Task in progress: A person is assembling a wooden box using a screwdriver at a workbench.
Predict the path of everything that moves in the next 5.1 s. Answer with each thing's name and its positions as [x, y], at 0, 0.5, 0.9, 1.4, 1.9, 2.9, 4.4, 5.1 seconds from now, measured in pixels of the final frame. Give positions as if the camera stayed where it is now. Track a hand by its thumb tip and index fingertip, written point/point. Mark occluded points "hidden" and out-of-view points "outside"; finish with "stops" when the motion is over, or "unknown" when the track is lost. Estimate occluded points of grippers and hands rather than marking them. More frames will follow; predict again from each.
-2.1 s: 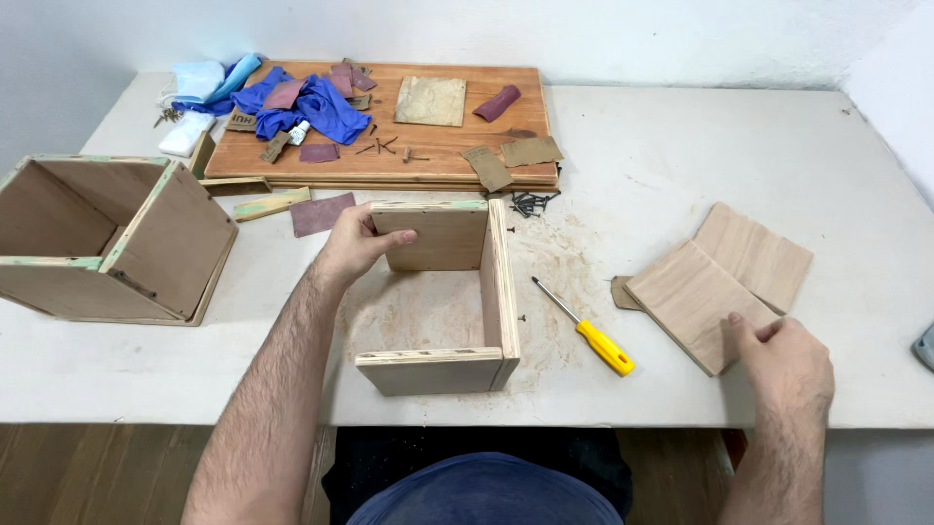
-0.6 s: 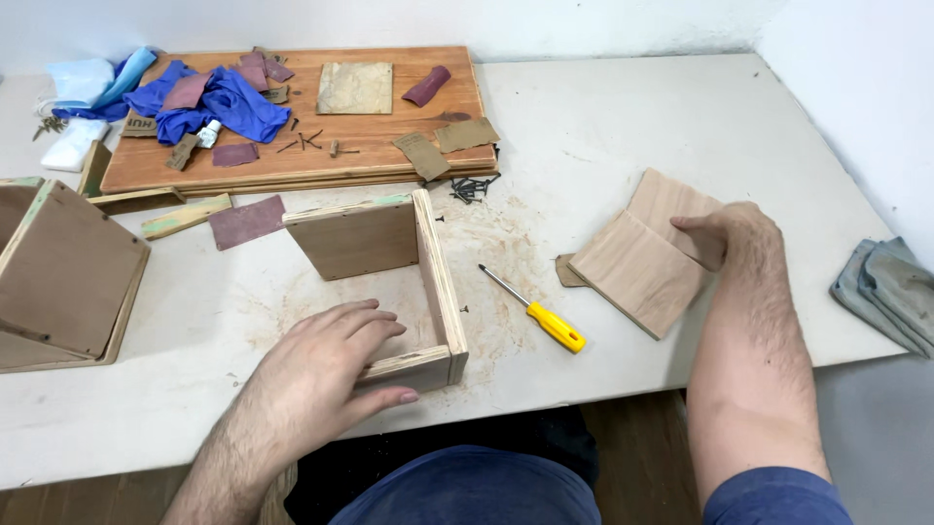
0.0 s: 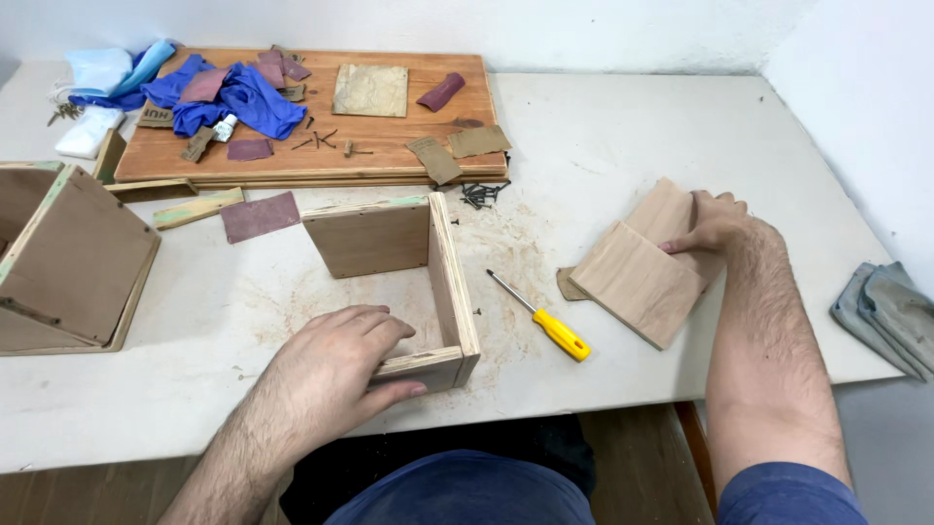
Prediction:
three-sided plywood box frame: [397, 295] [401, 294] [397, 356] [397, 356] [397, 356] [398, 315] [395, 305] [379, 299]
larger plywood panel: [674, 222] [646, 152] [479, 204] [382, 185] [336, 269] [365, 285] [377, 282] [367, 274]
left hand: [424, 392]/[405, 340] [427, 387]/[403, 334] [389, 268]/[420, 239] [326, 272]/[311, 255] [312, 251]/[301, 217] [342, 264]/[330, 248] [352, 262]/[338, 245] [355, 252]/[347, 225]
right hand: [657, 249]/[691, 205] [693, 145]/[674, 135] [510, 206]/[485, 218] [462, 258]/[457, 239] [439, 262]/[433, 252] [448, 261]/[456, 215] [447, 258]/[448, 213] [429, 291]/[457, 234]

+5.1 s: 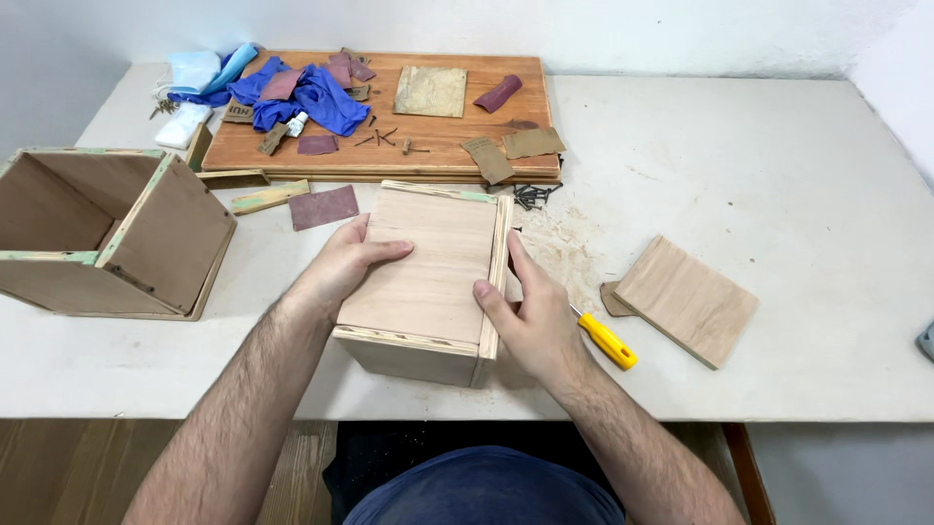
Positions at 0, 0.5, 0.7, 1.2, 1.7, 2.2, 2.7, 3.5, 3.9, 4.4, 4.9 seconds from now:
three-sided plywood box frame: [433, 292] [434, 289] [435, 288] [435, 289] [435, 288] [435, 290] [433, 291] [433, 290] [435, 291] [450, 291] [474, 280]
larger plywood panel: [423, 267] [424, 263] [428, 262] [432, 263] [432, 262] [433, 264] [431, 265] [424, 266] [427, 268] [441, 267] [471, 272]
left hand: [413, 245]/[406, 219] [411, 241]/[398, 222] [411, 246]/[366, 225] [437, 237]/[374, 234] [438, 238]/[375, 226] [442, 242]/[378, 223] [440, 241]/[376, 238] [380, 310]/[395, 293] [378, 315]/[392, 297] [412, 317]/[417, 296] [503, 352]/[495, 321]
right hand: [482, 287]/[512, 233] [524, 308]/[544, 261] [529, 302]/[545, 259] [580, 352]/[601, 320] [541, 352]/[556, 299] [452, 361]/[460, 308] [494, 383]/[513, 316] [438, 368]/[453, 301] [440, 372]/[455, 306] [477, 365]/[486, 296] [575, 283]/[567, 243]

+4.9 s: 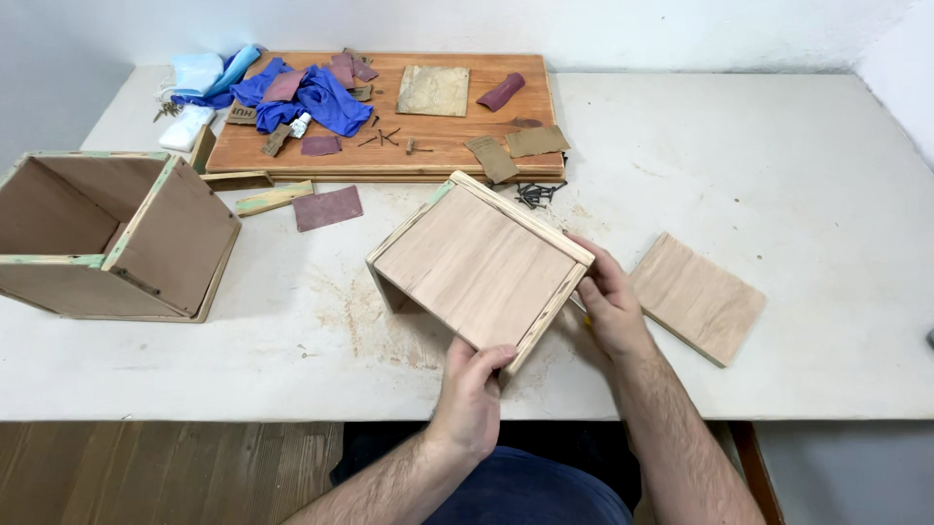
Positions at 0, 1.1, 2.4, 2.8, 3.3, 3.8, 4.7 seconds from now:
larger plywood panel: [476, 268] [481, 271] [483, 275] [482, 276] [484, 275] [479, 276] [480, 245]
left hand: [509, 349]/[500, 318] [476, 300]/[493, 260] [480, 302]/[494, 259] [483, 306]/[498, 263] [481, 296]/[498, 272] [519, 327]/[525, 311] [445, 278]/[434, 249]
right hand: [581, 278]/[572, 239] [573, 242]/[562, 217] [573, 241]/[561, 217] [571, 241]/[559, 218] [574, 238]/[561, 218] [580, 242]/[559, 230] [542, 320]/[551, 275]

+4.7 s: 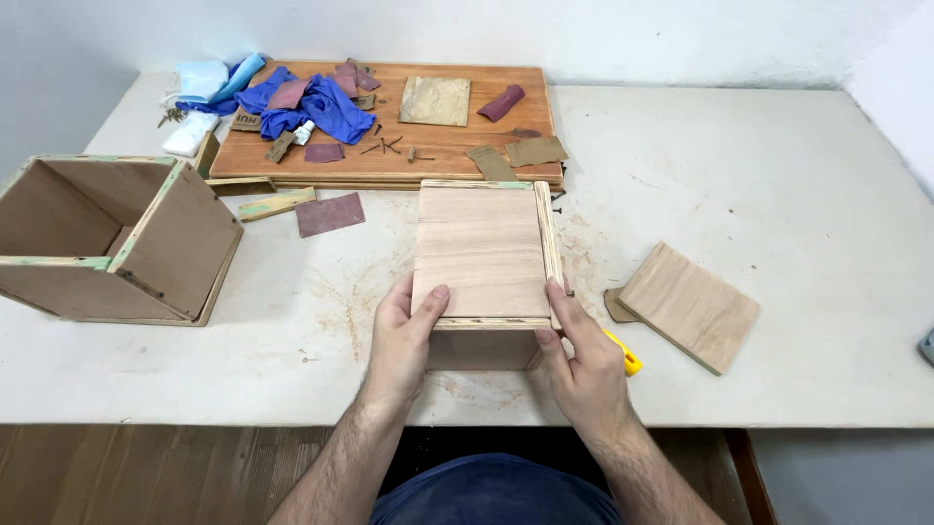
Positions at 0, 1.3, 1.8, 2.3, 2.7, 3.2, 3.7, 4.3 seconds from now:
yellow-handled screwdriver: [619, 350] [619, 350] [619, 350] [619, 350] [619, 350] [619, 350] [619, 350] [606, 329]
left hand: [446, 284]/[435, 256] [442, 276]/[431, 244] [442, 278]/[432, 246] [435, 271]/[432, 247] [476, 237]/[424, 217] [475, 234]/[428, 196] [482, 233]/[421, 209] [480, 232]/[422, 195]
right hand: [541, 327]/[550, 282] [504, 345]/[504, 313] [504, 345]/[503, 315] [579, 293]/[583, 258] [542, 294]/[576, 211] [509, 311]/[567, 213] [563, 273]/[568, 261] [613, 350]/[614, 322]

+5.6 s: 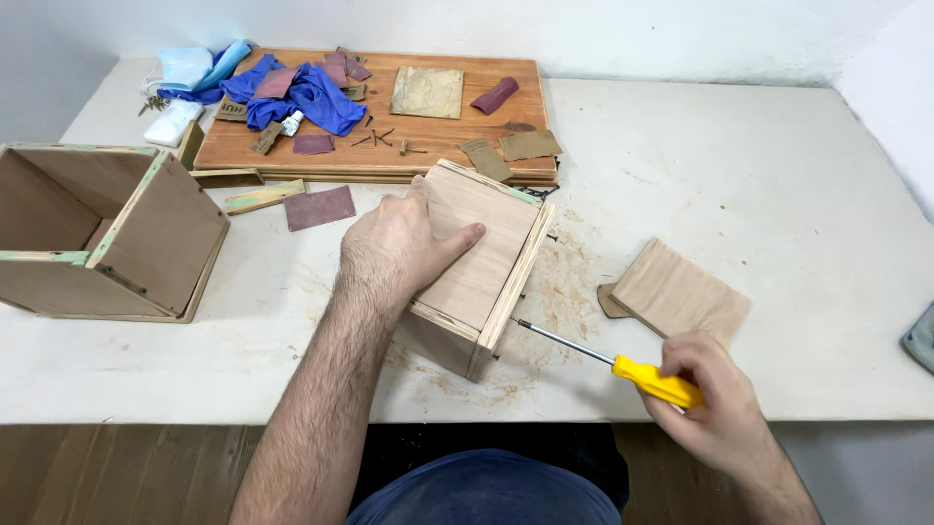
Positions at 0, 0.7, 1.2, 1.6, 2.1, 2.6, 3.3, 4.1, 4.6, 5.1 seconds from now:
yellow-handled screwdriver: [617, 365] [616, 367] [611, 370] [611, 370] [610, 370] [613, 369] [609, 375] [608, 377] stops
left hand: [483, 226]/[419, 201] [484, 225]/[418, 197] [485, 227]/[420, 193] [484, 227]/[413, 182] [485, 228]/[418, 195] stops
right hand: [645, 386]/[668, 379] [629, 391]/[657, 374] [635, 401]/[650, 381] [641, 384]/[624, 389] [629, 396]/[646, 367] [635, 398]/[656, 375] [633, 392]/[646, 380] [622, 383]/[630, 374] [621, 420]/[635, 378] [622, 403]/[608, 375]

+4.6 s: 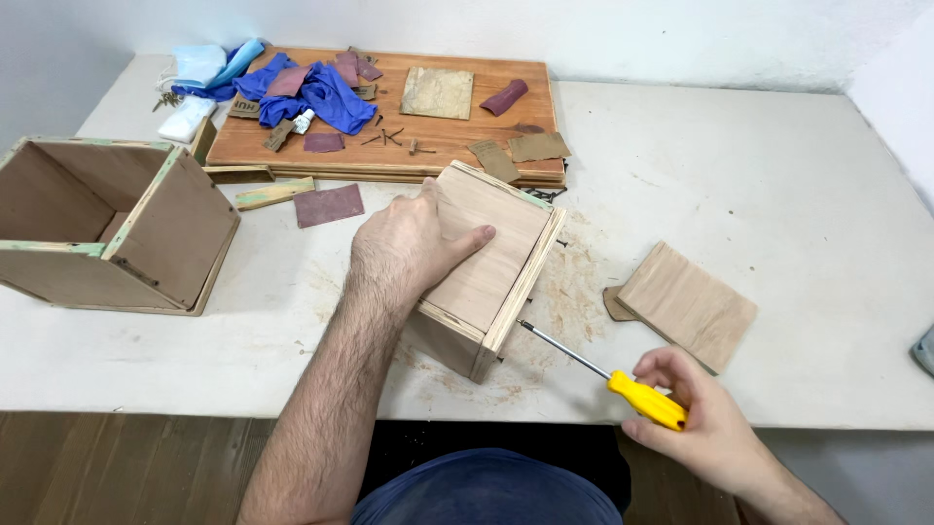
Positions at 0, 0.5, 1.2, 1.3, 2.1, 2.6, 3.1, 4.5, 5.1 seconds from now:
right hand: [625, 424]/[639, 382] [626, 407]/[613, 378] [627, 402]/[632, 372] [631, 400]/[619, 383] [633, 408]/[625, 372] [642, 390]/[640, 382] [630, 390]/[617, 402] [617, 415]/[621, 368] [629, 389]/[610, 391]

